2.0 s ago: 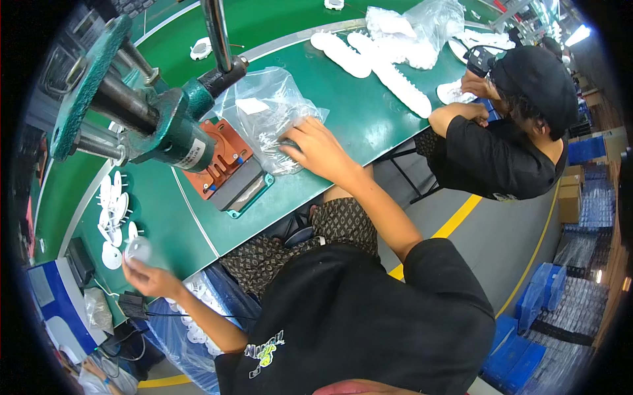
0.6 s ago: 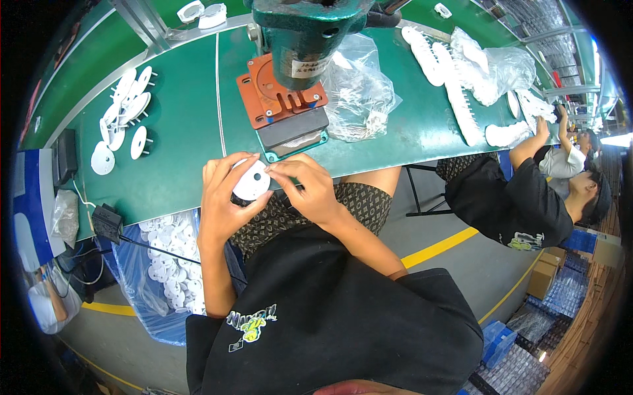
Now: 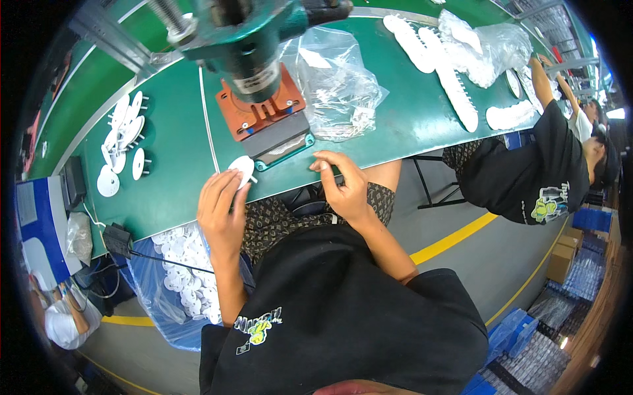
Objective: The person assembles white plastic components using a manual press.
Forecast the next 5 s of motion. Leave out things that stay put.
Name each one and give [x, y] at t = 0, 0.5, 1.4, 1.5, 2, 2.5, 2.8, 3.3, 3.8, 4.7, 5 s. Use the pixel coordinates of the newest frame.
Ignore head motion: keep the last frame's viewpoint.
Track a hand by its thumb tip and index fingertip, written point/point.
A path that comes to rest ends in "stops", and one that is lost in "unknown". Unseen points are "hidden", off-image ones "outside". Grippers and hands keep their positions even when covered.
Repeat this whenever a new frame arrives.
manual press lever with red knob: [334, 7] [334, 7] outside outside outside outside stops
white plastic disc with pegs: [241, 172] [276, 114] [252, 101] [265, 99] [272, 100] [288, 183] [300, 175] [427, 70] [422, 66] hidden hidden
white plastic disc with pegs: [139, 163] [139, 163] [139, 163] [139, 163] [139, 163] [139, 163] [139, 163] [139, 163] [139, 163] [233, 163] [233, 161]
left hand: [247, 187]/[238, 178] [264, 136]/[264, 112] [278, 117]/[248, 92] [279, 117]/[247, 94] [273, 120]/[259, 88] [288, 211]/[277, 181] [281, 194]/[279, 175] [155, 180]/[130, 180] [153, 182]/[131, 179] [212, 180]/[217, 164] [227, 181]/[221, 156]

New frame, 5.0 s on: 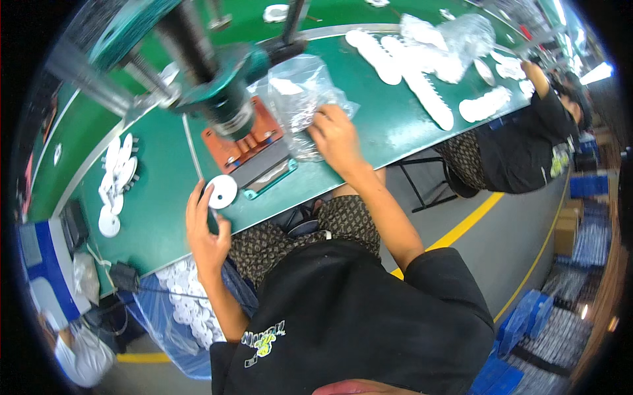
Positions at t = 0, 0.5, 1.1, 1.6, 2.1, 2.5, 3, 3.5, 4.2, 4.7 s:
manual press lever with red knob: [295, 20] [295, 20] [295, 20] [295, 20] [295, 20] [295, 20] outside [360, 96] outside outside
white plastic disc with pegs: [222, 192] [226, 203] [230, 204] [229, 203] [224, 207] [241, 131] [237, 133] [250, 131] [259, 149] [291, 199]
small metal pin: hidden [288, 185] [240, 211] [236, 209] hidden hidden hidden hidden hidden hidden
left hand: [220, 212]/[211, 189] [241, 213]/[227, 201] [247, 215]/[236, 202] [244, 215]/[234, 202] [225, 223]/[222, 204] [252, 158]/[233, 135] [263, 143]/[228, 118] [282, 143]/[242, 114] [261, 166]/[239, 136] [245, 218]/[242, 211]
right hand: [308, 130]/[310, 122] [295, 185]/[290, 171] [250, 209]/[245, 204] [244, 211]/[241, 206] [255, 224]/[248, 208] [303, 193]/[299, 181] unknown

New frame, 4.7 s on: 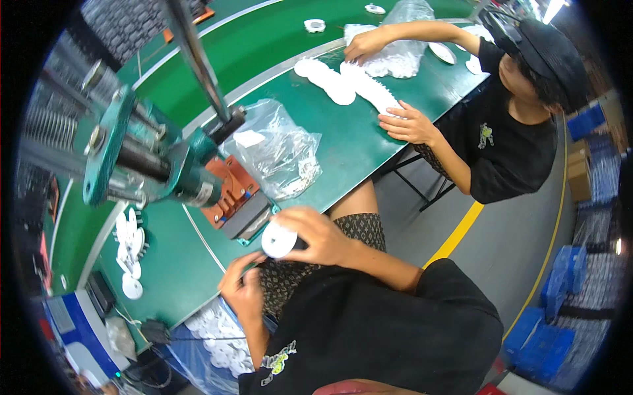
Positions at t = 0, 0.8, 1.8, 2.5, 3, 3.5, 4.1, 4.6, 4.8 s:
white plastic disc with pegs: [280, 238] [341, 105] [334, 92] [342, 101] stops
white plastic disc with pegs: hidden hidden [127, 262] [198, 251] [232, 248] [239, 253] [243, 257] stops
small metal pin: hidden hidden hidden hidden [299, 165] [266, 230] [251, 248] [242, 251] hidden
left hand: [246, 262]/[244, 256] [142, 264]/[128, 261] [127, 268]/[123, 269] [194, 258]/[190, 253] [246, 254]/[229, 245] [244, 265]/[240, 257] [256, 266]/[241, 253] [254, 268]/[238, 252] [253, 268]/[232, 250]
right hand: [283, 252]/[280, 212] [327, 119]/[347, 98] [315, 100]/[337, 88] [279, 160]/[276, 153] [297, 170]/[297, 163] [274, 227]/[266, 221] [258, 249]/[254, 243] [253, 254]/[244, 248] [254, 266]/[245, 253]

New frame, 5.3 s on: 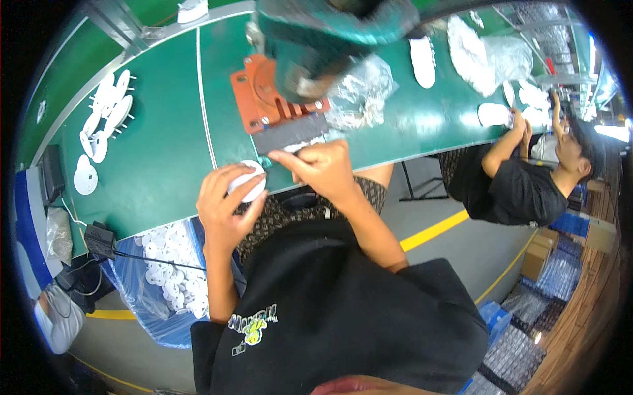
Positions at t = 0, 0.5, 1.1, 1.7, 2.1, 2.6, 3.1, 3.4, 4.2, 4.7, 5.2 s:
manual press lever with red knob: [465, 8] [465, 8] [465, 8] outside outside outside stops
white plastic disc with pegs: [248, 181] [253, 181] [263, 62] [250, 46] [252, 43] [266, 50] [288, 174] [253, 164] [410, 32] stops
white plastic disc with pegs: [85, 177] [85, 177] [85, 177] [85, 177] [85, 177] [85, 177] [85, 177] [85, 177] [86, 174] [234, 157] [247, 163]
left hand: [262, 194]/[259, 178] [260, 195]/[259, 180] [254, 89]/[264, 72] [274, 74]/[259, 32] [255, 71]/[253, 34] [263, 75]/[258, 38] [285, 178]/[280, 163] [247, 178]/[235, 154] [86, 170]/[76, 175] [229, 160]/[214, 136] [262, 179]/[239, 140]
right hand: [273, 162]/[295, 173] [267, 142]/[282, 157] [291, 129]/[294, 144] unknown

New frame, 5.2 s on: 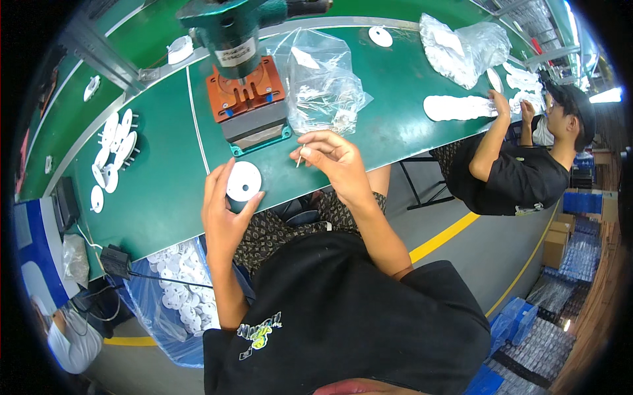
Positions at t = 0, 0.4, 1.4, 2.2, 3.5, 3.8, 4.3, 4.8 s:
white plastic disc with pegs: [242, 182] [247, 180] [250, 174] [252, 74] [253, 73] [244, 113] [361, 93] [380, 41]
small metal pin: [300, 157] [257, 185] [255, 181] hidden hidden hidden hidden hidden
left hand: [258, 196]/[233, 161] [262, 191]/[239, 159] [254, 191]/[248, 160] [265, 100]/[245, 70] [248, 97]/[239, 77] [250, 133]/[238, 105] [160, 167]/[153, 152] [124, 155]/[120, 148]
right hand: [303, 152]/[298, 139] [267, 182]/[268, 175] [270, 196]/[263, 184] [317, 88]/[341, 56] outside [290, 165]/[298, 151] [336, 112]/[369, 87] [364, 44]/[382, 38]

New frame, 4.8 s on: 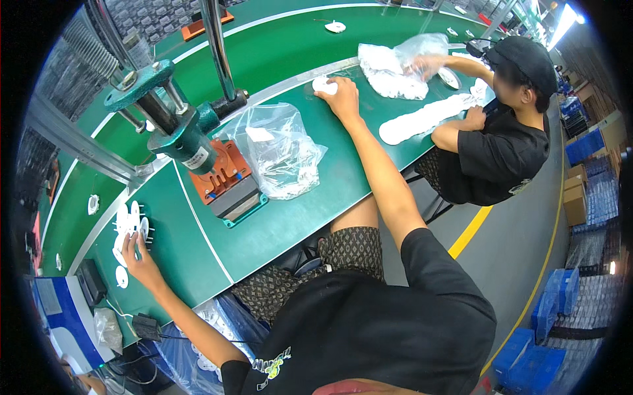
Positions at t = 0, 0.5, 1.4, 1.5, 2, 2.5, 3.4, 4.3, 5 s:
manual press lever with red knob: [218, 49] [218, 49] [218, 49] [218, 49] [218, 49] [218, 49] [218, 49] [270, 123] [250, 42]
white plastic disc with pegs: [131, 231] [221, 241] [245, 239] [248, 238] [249, 240] [246, 240] [240, 217] [218, 161] [225, 160]
small metal pin: hidden hidden [289, 191] [277, 208] [253, 242] [241, 241] hidden hidden hidden
left hand: [139, 239]/[134, 234] [206, 244]/[197, 233] [254, 253]/[241, 238] [257, 252]/[244, 239] [260, 252]/[247, 243] [259, 252]/[245, 241] [246, 236]/[241, 226] [243, 172]/[212, 151] [229, 180]/[210, 158]
right hand: [315, 95]/[329, 82] [293, 166]/[294, 164] [292, 190]/[285, 185] [283, 212]/[275, 205] [259, 241]/[256, 239] [252, 244]/[249, 239] [283, 229]/[277, 215] [317, 190]/[299, 200] [291, 195]/[297, 173]

